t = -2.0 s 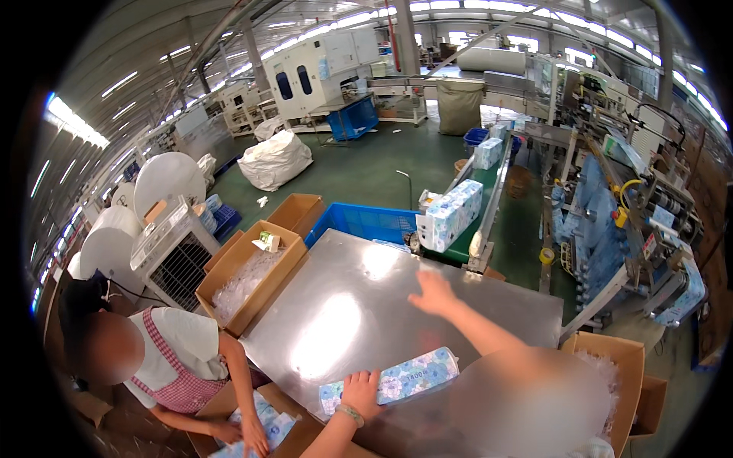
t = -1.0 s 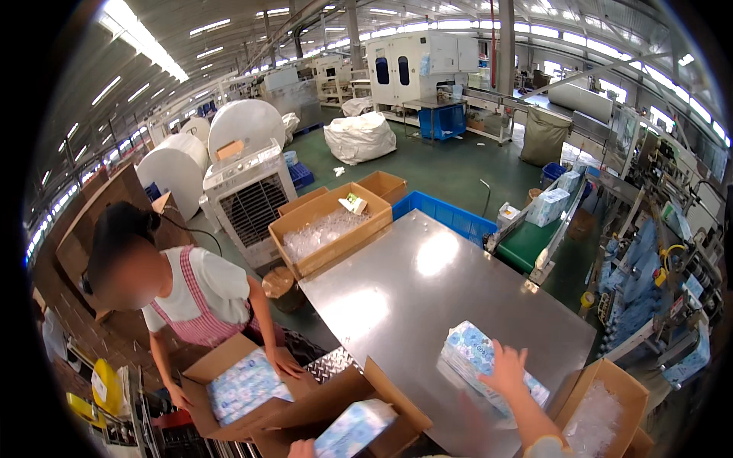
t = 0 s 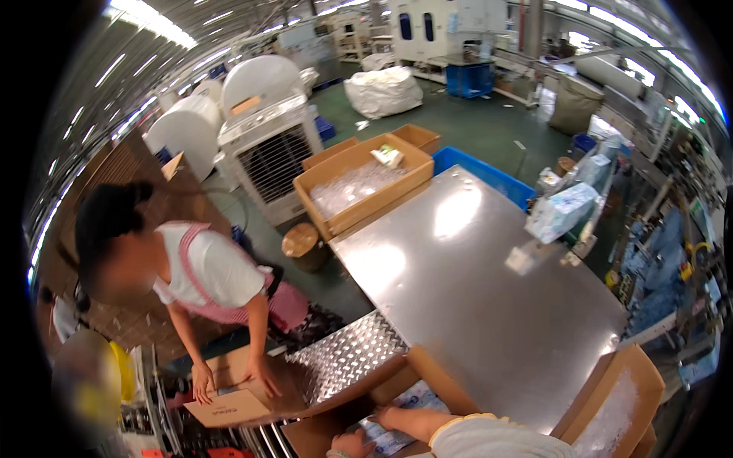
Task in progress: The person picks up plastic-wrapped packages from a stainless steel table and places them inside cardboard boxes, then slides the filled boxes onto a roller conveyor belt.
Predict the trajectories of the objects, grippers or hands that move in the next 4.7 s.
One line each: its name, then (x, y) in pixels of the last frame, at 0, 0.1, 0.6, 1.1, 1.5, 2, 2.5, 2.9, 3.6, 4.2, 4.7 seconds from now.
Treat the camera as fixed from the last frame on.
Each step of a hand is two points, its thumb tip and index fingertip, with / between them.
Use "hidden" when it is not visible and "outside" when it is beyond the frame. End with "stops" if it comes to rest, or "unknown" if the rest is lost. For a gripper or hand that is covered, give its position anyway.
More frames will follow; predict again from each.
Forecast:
blue floral tissue pack: (593, 169) (593, 169) (593, 169) (593, 169) (593, 169) (593, 169) (593, 169) (593, 169) (593, 169) (593, 169) (541, 223)
small clear plastic hook: hidden hidden hidden hidden (596, 445) (529, 419) (436, 416) hidden hidden hidden hidden
left hand: (371, 445)/(359, 438) (369, 436)/(354, 428) (404, 433)/(404, 430) (401, 446)/(401, 435) (389, 447)/(390, 433) (467, 448)/(469, 436) (422, 432)/(431, 427) (416, 419)/(421, 414) (407, 434)/(402, 438) (416, 431)/(411, 432) (398, 426)/(397, 424)
right hand: (385, 425)/(367, 418) (382, 424)/(367, 412) (593, 431)/(597, 442) (578, 447)/(578, 449) (597, 439)/(595, 439) (539, 411)/(534, 411) (445, 410)/(448, 415) (453, 395)/(453, 398) (507, 400)/(505, 401) (527, 347)/(526, 346) (540, 237)/(542, 223)

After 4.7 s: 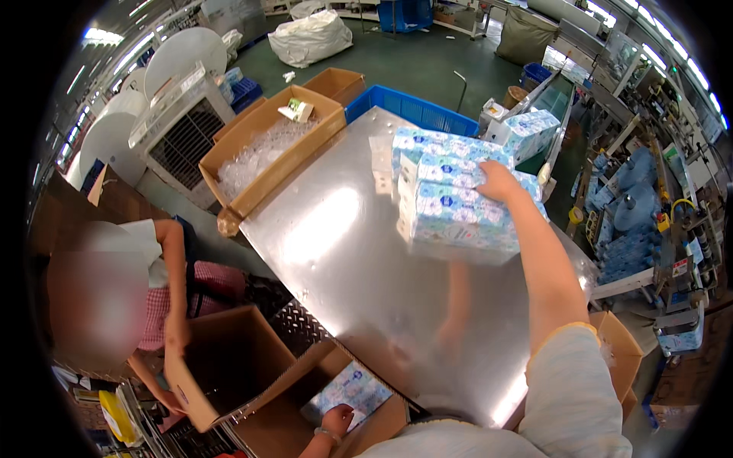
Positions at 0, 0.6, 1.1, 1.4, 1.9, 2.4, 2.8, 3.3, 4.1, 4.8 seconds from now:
blue floral tissue pack: (464, 215) (443, 338) (304, 423) (373, 423) (364, 408) (364, 408) hidden hidden hidden hidden
blue floral tissue pack: (475, 177) (478, 291) (453, 308) (295, 442) (317, 378) (350, 370) (350, 370) hidden hidden hidden
blue floral tissue pack: (447, 147) (447, 147) (447, 147) (447, 147) (447, 147) (419, 187) (407, 334) (291, 424) (355, 425) (333, 450)
blue floral tissue pack: (529, 134) (529, 134) (529, 134) (529, 134) (529, 134) (529, 134) (504, 195) (473, 328) (286, 407) (290, 421)
printed cardboard box: (321, 406) (321, 406) (321, 406) (321, 406) (321, 406) (321, 406) (321, 406) (321, 406) (321, 406) (308, 426)
left hand: (351, 414)/(350, 411) (424, 341)/(446, 316) outside/(283, 439) (371, 441)/(358, 412) (340, 403)/(322, 380) (333, 366)/(327, 353) (389, 345)/(404, 311) (306, 447)/(282, 421) (339, 419)/(314, 401) (287, 452)/(272, 447)
right hand: (479, 189)/(481, 170) (477, 312)/(480, 258) (472, 342)/(515, 273) (332, 431)/(287, 445) (335, 354)/(339, 354) (409, 235)/(433, 194) (452, 217)/(467, 199) (466, 347)/(478, 321) (313, 405)/(286, 405) (361, 376)/(357, 348)

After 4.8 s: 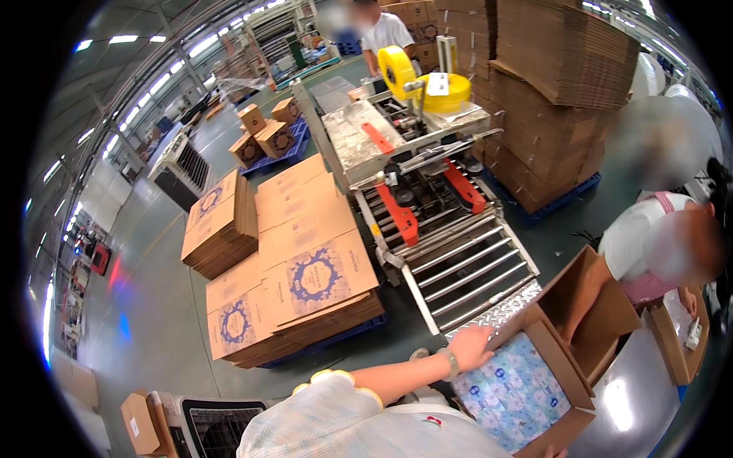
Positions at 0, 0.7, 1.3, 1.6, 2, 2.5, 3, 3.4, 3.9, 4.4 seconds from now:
printed cardboard box: (521, 387) (472, 311) (468, 308) (464, 300) (467, 232) (439, 184) (414, 174) (414, 174) (414, 174) hidden
printed cardboard box: (315, 252) (315, 252) (315, 252) (315, 252) (315, 252) (315, 252) (316, 252) (298, 240) (256, 265) (459, 343)
left hand: (489, 353)/(493, 336) (409, 316)/(438, 296) (498, 294)/(499, 275) (457, 315)/(474, 295) (468, 248)/(475, 226) (435, 230)/(438, 212) (374, 295)/(382, 283) (325, 281)/(326, 271) (189, 275)/(187, 276) (379, 234)/(379, 226)
right hand: (555, 438)/(576, 435) (457, 331)/(488, 320) (469, 357)/(478, 363) (458, 351)/(449, 350) (487, 280)/(484, 284) (486, 219)/(500, 225) (446, 281)/(449, 285) (448, 339)/(447, 337) (467, 368)/(475, 354) (497, 420)/(507, 421)

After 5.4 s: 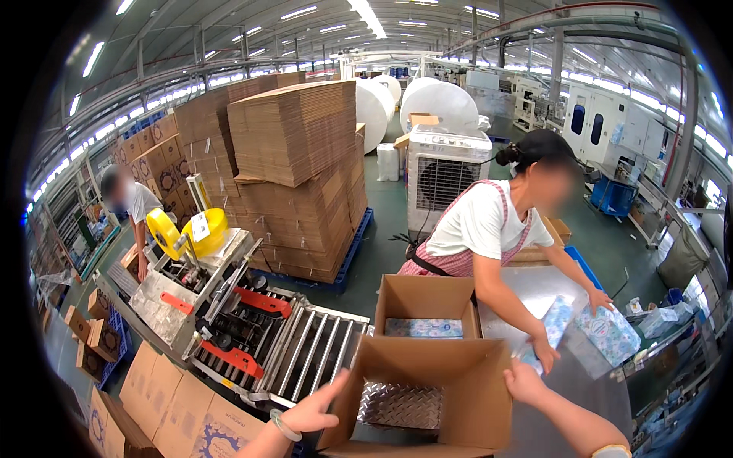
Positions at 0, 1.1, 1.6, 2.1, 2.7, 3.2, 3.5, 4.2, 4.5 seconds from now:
blue floral tissue pack: hidden hidden hidden (666, 307) (666, 307) (666, 307) (666, 307) (666, 307) (620, 338)
printed cardboard box: (418, 395) (419, 401) (369, 394) (438, 403) (410, 404) (448, 392) (448, 391) (441, 396) (454, 383)
left hand: (340, 419)/(344, 372) (396, 402)/(388, 378) (299, 387)/(313, 397) (389, 405)/(381, 385) (358, 385)/(348, 374) (445, 396)/(454, 378) (449, 405)/(455, 394) (450, 415)/(454, 410) (475, 408)/(478, 405)
right hand: (499, 376)/(505, 372) (465, 364)/(464, 359) (401, 410)/(396, 403) (426, 428)/(433, 410) (539, 394)/(550, 383) (553, 440)/(570, 440) (553, 437)/(570, 439) (592, 388)/(611, 369) (593, 349)/(594, 330)

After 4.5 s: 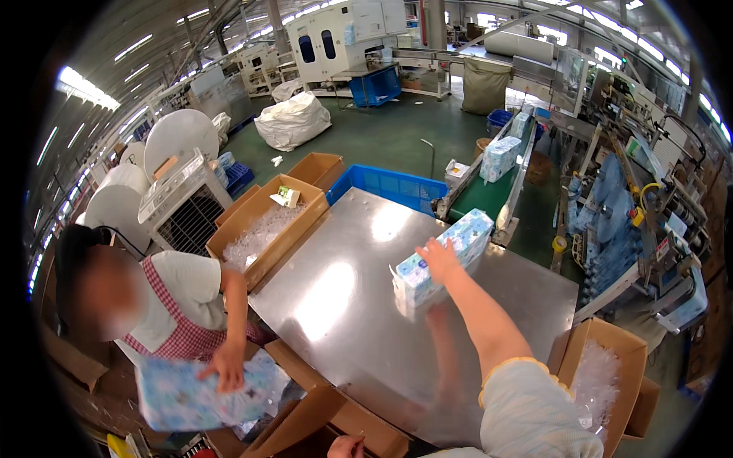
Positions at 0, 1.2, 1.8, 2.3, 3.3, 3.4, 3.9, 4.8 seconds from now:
blue floral tissue pack: (444, 258) (278, 431) outside outside (384, 448) (384, 448) (384, 448) hidden
blue floral tissue pack: (500, 158) (454, 233) (466, 363) outside (365, 432) stops
blue floral tissue pack: (520, 125) (520, 125) (520, 125) (520, 125) (520, 125) (520, 125) (449, 265) (306, 406)
blue floral tissue pack: hidden hidden hidden hidden (496, 182) (496, 182) (496, 182) (443, 304)
printed cardboard box: (332, 424) (339, 449) stops
left hand: (361, 445)/(361, 439) outside outside/(361, 453) outside outside/(389, 452) outside/(388, 449) (370, 432)/(372, 422) (328, 427)/(295, 391)
right hand: (433, 268)/(416, 250) (416, 236)/(434, 221) (449, 366)/(454, 322) outside (574, 369)/(584, 359) (586, 384)/(598, 377) (443, 277)/(422, 257) (428, 326)/(435, 316)

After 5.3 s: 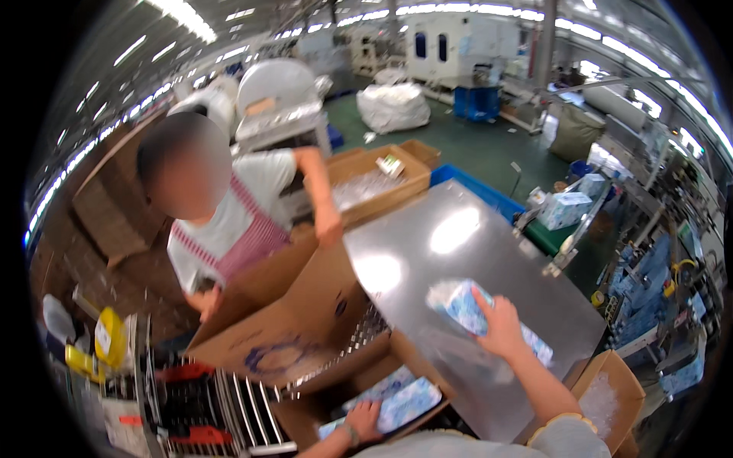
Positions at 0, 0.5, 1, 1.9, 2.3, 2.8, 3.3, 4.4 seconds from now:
blue floral tissue pack: (498, 321) (354, 379) (364, 374) (358, 376) (358, 376) (358, 376) (358, 376) hidden
blue floral tissue pack: (565, 210) (565, 210) (565, 210) (565, 210) (464, 289) (399, 231) (380, 359) (387, 420)
blue floral tissue pack: (592, 184) (592, 184) (592, 184) (592, 184) (592, 184) (592, 184) (500, 264) (359, 382)
small clear plastic hook: hidden hidden hidden (581, 450) (522, 353) hidden hidden hidden
left hand: (382, 434)/(378, 404) (395, 428)/(387, 408) (373, 406)/(364, 382) (458, 263)/(458, 258) (453, 304)/(447, 267) (374, 275)/(346, 238) (353, 407)/(344, 379) (360, 415)/(345, 399)
right hand: (471, 337)/(475, 294) (350, 399)/(324, 406) (523, 355)/(528, 343) (574, 450)/(575, 452) (529, 359)/(530, 360) (413, 334)/(405, 336) (489, 237)/(498, 235) (370, 395)/(336, 392)

